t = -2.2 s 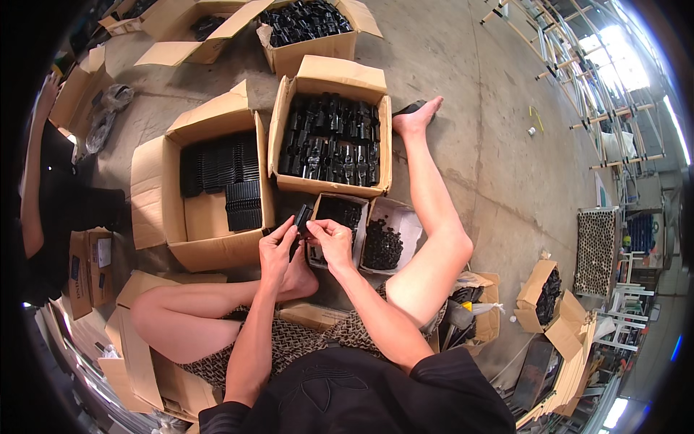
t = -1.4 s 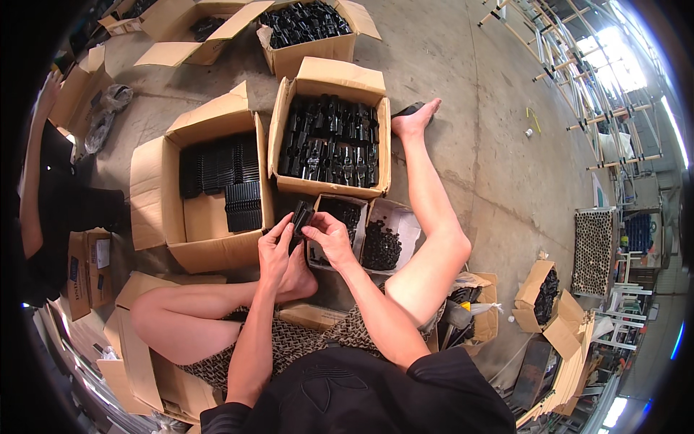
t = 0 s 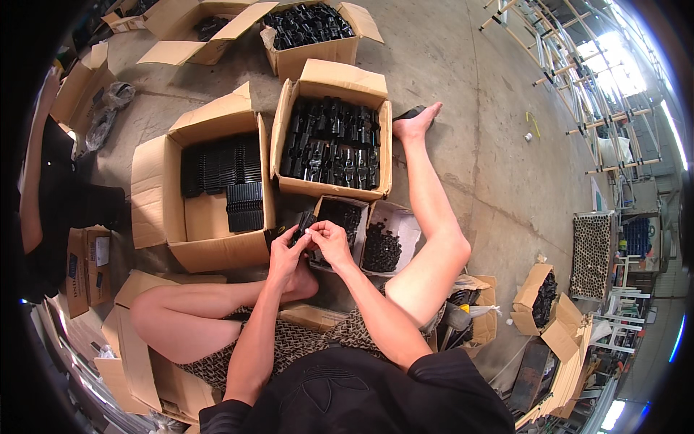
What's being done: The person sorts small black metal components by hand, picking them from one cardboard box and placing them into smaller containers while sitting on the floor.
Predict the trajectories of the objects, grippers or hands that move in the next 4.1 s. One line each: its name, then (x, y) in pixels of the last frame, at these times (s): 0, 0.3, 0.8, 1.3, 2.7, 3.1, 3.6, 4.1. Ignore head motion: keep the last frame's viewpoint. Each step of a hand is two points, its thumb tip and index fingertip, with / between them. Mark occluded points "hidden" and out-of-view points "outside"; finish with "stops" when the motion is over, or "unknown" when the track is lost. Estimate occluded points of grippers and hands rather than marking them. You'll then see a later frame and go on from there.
left hand: (306, 234)/(302, 224) (289, 225)/(296, 222) (291, 225)/(297, 223) (298, 224)/(300, 219) (309, 234)/(312, 228) stops
right hand: (308, 230)/(309, 230) (351, 229)/(356, 229) (375, 218)/(377, 221) (383, 236)/(385, 230) (319, 231)/(319, 225) (321, 231)/(322, 224) (321, 227)/(325, 234) (319, 231)/(323, 234)

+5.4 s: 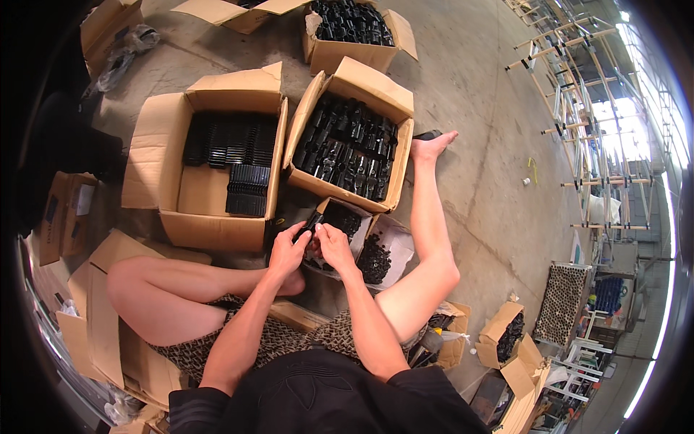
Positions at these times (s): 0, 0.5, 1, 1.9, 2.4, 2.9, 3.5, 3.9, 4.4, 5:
black metal hinge bracket: (308, 227) (330, 236) (373, 122) hidden hidden hidden hidden hidden hidden hidden
black metal hinge bracket: hidden hidden hidden hidden (230, 190) (231, 190) (218, 182) (245, 194) (290, 232) (300, 227)
left hand: (309, 233)/(306, 223) (325, 239)/(326, 214) (224, 186)/(213, 185) (229, 191)/(227, 186) (229, 186)/(228, 184) (230, 189)/(224, 184) (221, 173)/(217, 173) (258, 197)/(251, 190) (297, 233)/(295, 226) (298, 236)/(294, 218)
right hand: (317, 226)/(317, 237) (325, 212)/(319, 214) (364, 123)/(370, 120) (355, 176)/(364, 162) (372, 231)/(374, 230) (375, 241)/(378, 234) (319, 250)/(320, 246) (315, 241)/(318, 234) (313, 225)/(311, 221) (312, 229)/(309, 228)

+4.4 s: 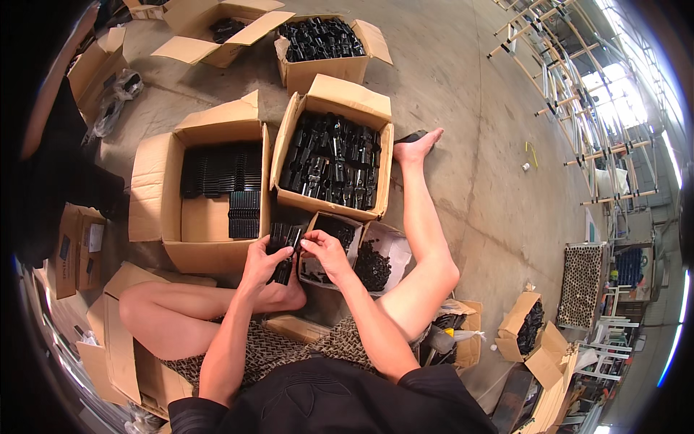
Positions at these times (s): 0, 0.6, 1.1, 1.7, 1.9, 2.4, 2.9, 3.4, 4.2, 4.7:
black metal hinge bracket: (284, 250) (294, 244) (294, 250) (297, 256) (297, 256) (299, 256) (298, 255) (298, 240) stops
left hand: (290, 250)/(288, 243) (293, 253)/(288, 236) (296, 260)/(290, 240) (302, 268)/(296, 244) (302, 267)/(297, 245) (302, 266)/(297, 247) (306, 262)/(300, 242) (297, 247)/(294, 232) stops
right hand: (304, 240)/(303, 238) (306, 245)/(303, 244) (310, 242)/(311, 240) (302, 250)/(303, 243) (299, 255)/(301, 246) (306, 254)/(308, 246) (309, 249)/(307, 239) (306, 246)/(301, 243) (311, 241)/(311, 238) (309, 240)/(308, 237)

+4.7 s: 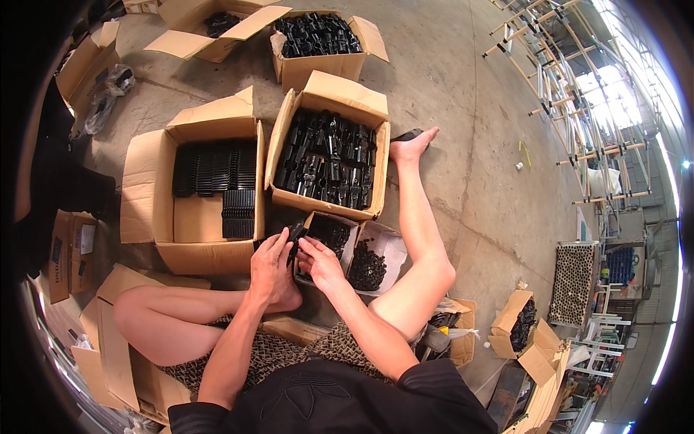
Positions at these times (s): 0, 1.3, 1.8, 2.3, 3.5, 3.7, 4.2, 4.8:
left hand: (289, 245)/(288, 230) (288, 243)/(285, 230) (282, 239)/(279, 226) (281, 238)/(277, 223) (282, 242)/(287, 238) (283, 243)/(285, 235) (287, 243)/(287, 232) (293, 250)/(296, 242)
right hand: (305, 240)/(304, 237) (297, 242)/(297, 234) (291, 246)/(292, 236) (288, 247)/(291, 234) (363, 259)/(368, 251) (365, 256)/(366, 249) (367, 252)/(369, 248) (303, 249)/(303, 243)

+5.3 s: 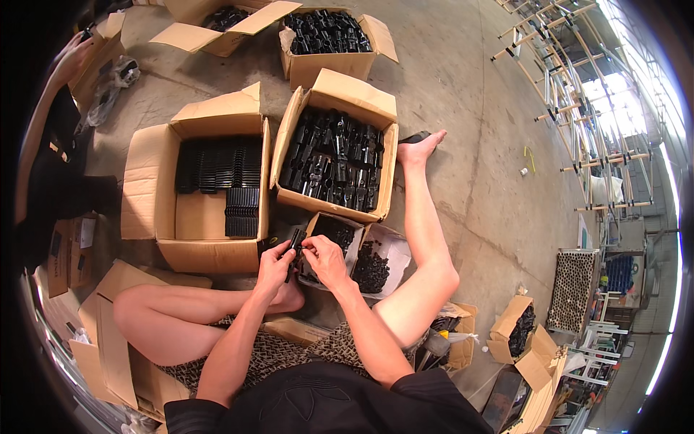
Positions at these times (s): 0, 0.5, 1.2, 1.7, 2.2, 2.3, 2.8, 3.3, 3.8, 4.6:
black metal hinge bracket: (293, 250) (292, 245) (295, 247) (296, 247) (293, 267) (292, 270) (291, 236) (280, 230) (293, 237) (299, 243)
left hand: (294, 251)/(295, 241) (291, 250)/(290, 239) (295, 252)/(293, 242) (296, 253)/(295, 242) (295, 256)/(292, 243) (295, 256)/(292, 245) (296, 241)/(296, 234) (278, 235)/(280, 227) (292, 245)/(291, 233) (301, 254)/(292, 223)
right hand: (306, 251)/(305, 244) (301, 246)/(305, 246) (301, 249)/(308, 250) (303, 246)/(309, 253) (311, 264)/(298, 240) (310, 267)/(297, 245) (296, 262)/(293, 252) (324, 260)/(323, 256) (328, 255)/(330, 257) (323, 250)/(328, 248)

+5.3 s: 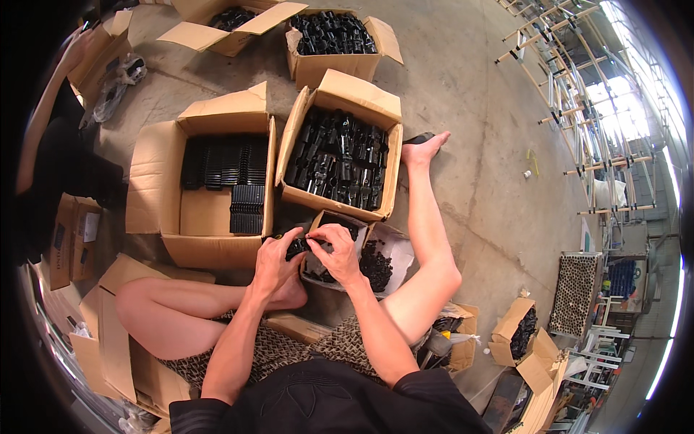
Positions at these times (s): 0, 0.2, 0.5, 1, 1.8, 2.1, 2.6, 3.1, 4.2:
black metal hinge bracket: (300, 245) (302, 245) (301, 239) (306, 232) (302, 238) (299, 238) (294, 241) (296, 234) (295, 241)
left hand: (305, 255)/(301, 227) (305, 254)/(303, 227) (303, 250)/(305, 228) (300, 238)/(299, 223) (304, 245)/(301, 231) (304, 244)/(297, 234) (294, 233)/(290, 230) stops
right hand: (314, 241)/(316, 234) (313, 241)/(315, 234) (314, 240)/(315, 230) (326, 235)/(318, 231) (316, 236)/(310, 231) (310, 240)/(307, 237) (369, 241)/(368, 245) (379, 257)/(383, 251) (320, 242)/(320, 234)

